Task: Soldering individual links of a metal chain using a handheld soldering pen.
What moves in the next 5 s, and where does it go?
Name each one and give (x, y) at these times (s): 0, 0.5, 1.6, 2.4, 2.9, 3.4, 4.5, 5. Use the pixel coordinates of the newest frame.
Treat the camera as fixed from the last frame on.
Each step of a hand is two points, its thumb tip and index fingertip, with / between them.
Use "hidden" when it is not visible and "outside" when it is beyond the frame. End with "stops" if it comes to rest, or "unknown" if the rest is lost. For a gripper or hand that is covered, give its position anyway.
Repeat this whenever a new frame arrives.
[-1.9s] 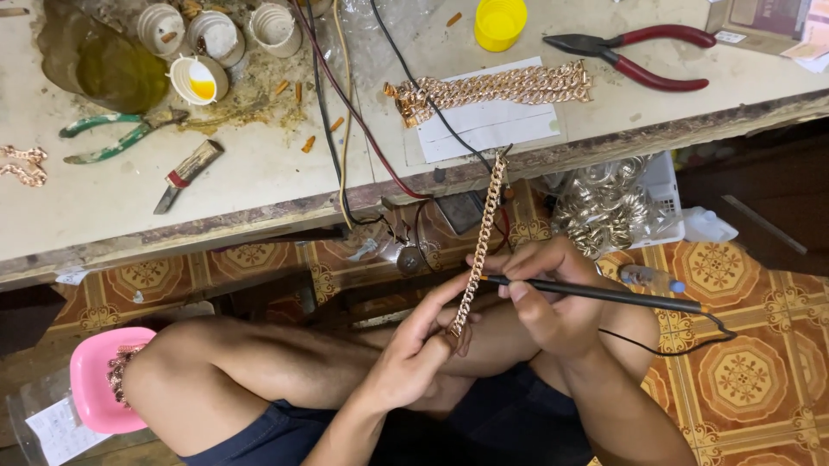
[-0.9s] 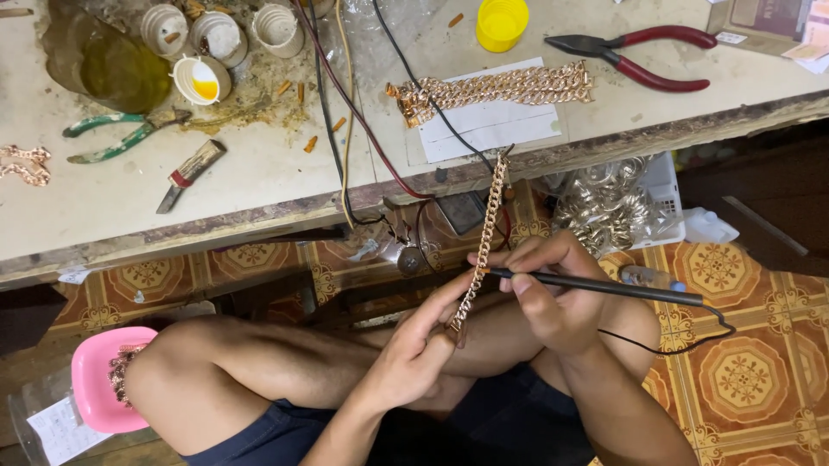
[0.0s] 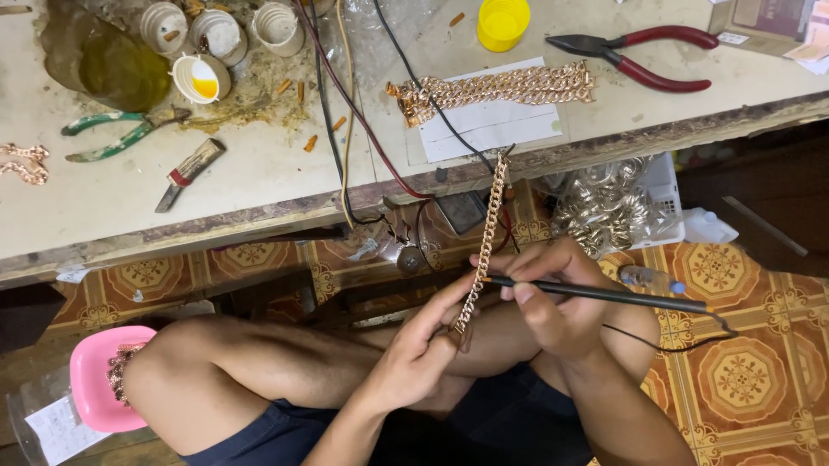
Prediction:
right hand: (518, 286)/(523, 278) (514, 293)/(521, 284) (518, 304)/(522, 286) (526, 275)/(533, 265) (528, 273)/(533, 265) (525, 268)/(530, 263) (521, 274)/(530, 268) (519, 273)/(527, 267)

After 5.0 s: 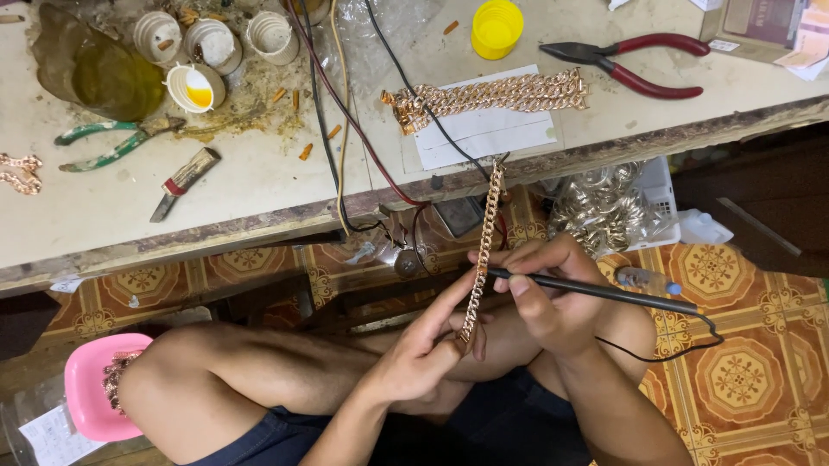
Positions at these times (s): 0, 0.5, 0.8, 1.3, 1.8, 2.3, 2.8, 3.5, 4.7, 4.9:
black soldering pen: (593, 290) (595, 294) (597, 296) (593, 291) (606, 287) (605, 280) (605, 281) (600, 273) (597, 279) (597, 281)
left hand: (463, 343)/(476, 269) (457, 345)/(477, 271) (455, 343)/(477, 271) (455, 345)/(477, 270) (470, 347)/(479, 265) (466, 343)/(482, 263) stops
right hand: (516, 280)/(523, 274) (515, 286)/(523, 276) (522, 295)/(520, 275) (514, 279)/(519, 269) (534, 276)/(538, 264) (531, 267)/(537, 261) (530, 265)/(535, 260) (527, 258)/(532, 253) (522, 267)/(524, 257) (521, 267)/(526, 257)

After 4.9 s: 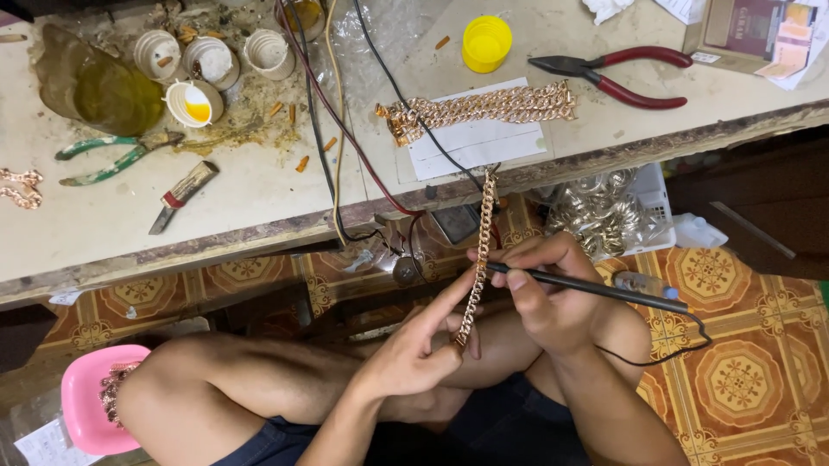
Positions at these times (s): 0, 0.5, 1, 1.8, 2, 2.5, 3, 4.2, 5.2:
black soldering pen: (587, 286) (588, 290) (589, 288) (660, 230) (393, 50) (209, 54) (380, 59) (591, 251) (589, 246)
rose-gold link chain: (482, 260) (481, 260) (481, 259) (488, 252) (486, 291) (479, 223) (470, 282) (474, 255) (477, 252)
left hand: (451, 348)/(479, 268) (453, 348)/(478, 266) (452, 348)/(479, 264) (463, 345)/(477, 262) (475, 347)/(494, 262) (446, 346)/(476, 294) (454, 343)/(475, 257) (456, 341)/(466, 259) (445, 334)/(471, 257)
right hand: (513, 273)/(517, 264) (514, 280)/(518, 270) (516, 279)/(517, 269) (574, 160)/(601, 160) (313, 62)/(326, 63) (167, 99)/(188, 103) (284, 63)/(282, 49) (508, 254)/(509, 247) (507, 249)/(509, 244)

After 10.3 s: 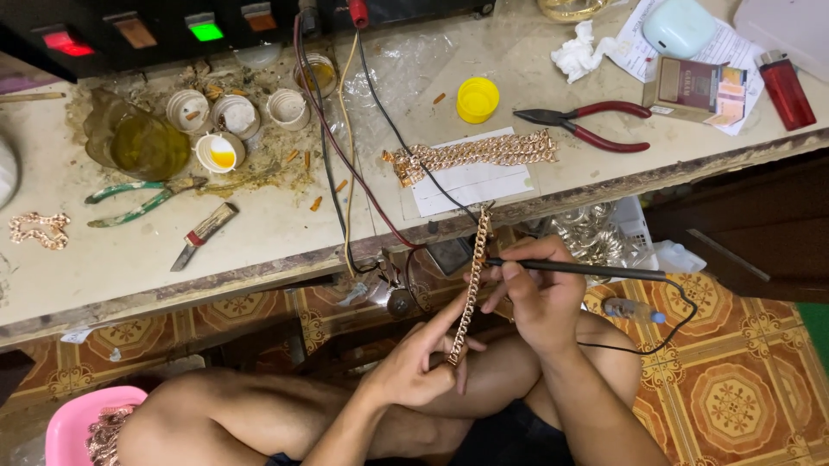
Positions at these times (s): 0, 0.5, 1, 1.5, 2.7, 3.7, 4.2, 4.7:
black soldering pen: (578, 268) (580, 270) (578, 271) (574, 276) (575, 323) (547, 321) stops
rose-gold link chain: (473, 286) (473, 286) (474, 286) (474, 285) (415, 268) (441, 263) stops
left hand: (453, 371)/(470, 290) (453, 371)/(470, 292) (456, 372)/(470, 291) (454, 371)/(472, 290) (428, 315)/(426, 281) (439, 335)/(444, 304) (433, 335)/(437, 303) (436, 335)/(436, 300)
right hand: (507, 264)/(510, 261) (510, 266)/(513, 264) (507, 267)/(511, 262) (501, 275)/(503, 269) (535, 303)/(524, 289) (525, 315)/(502, 308) (514, 309)/(499, 306) (518, 311)/(501, 306)

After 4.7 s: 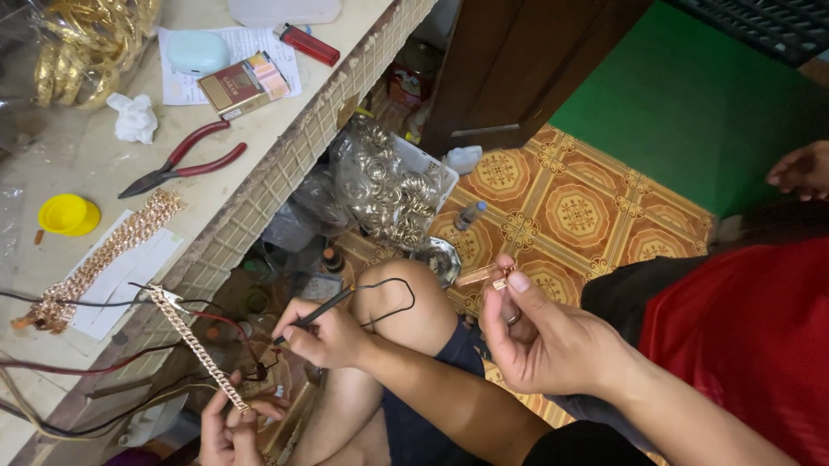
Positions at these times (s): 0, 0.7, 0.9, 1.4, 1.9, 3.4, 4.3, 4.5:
black soldering pen: (315, 315) (326, 309) (265, 298) outside outside (258, 321) (262, 338) (259, 338)
rose-gold link chain: (197, 349) (214, 344) (238, 326) (198, 317) (214, 326) (208, 375) (199, 373) (202, 371)
left hand: (245, 406)/(234, 377) (256, 405)/(223, 368) (278, 380)/(238, 346) (268, 393)/(235, 355) (268, 397)/(259, 375) (256, 438)/(201, 375) (237, 442)/(189, 381) (238, 438)/(193, 379)
right hand: (285, 329)/(277, 335) (289, 323)/(289, 317) (203, 322)/(215, 302) outside outside (206, 361)/(214, 349) (205, 369)/(206, 355) (200, 368)/(205, 356)

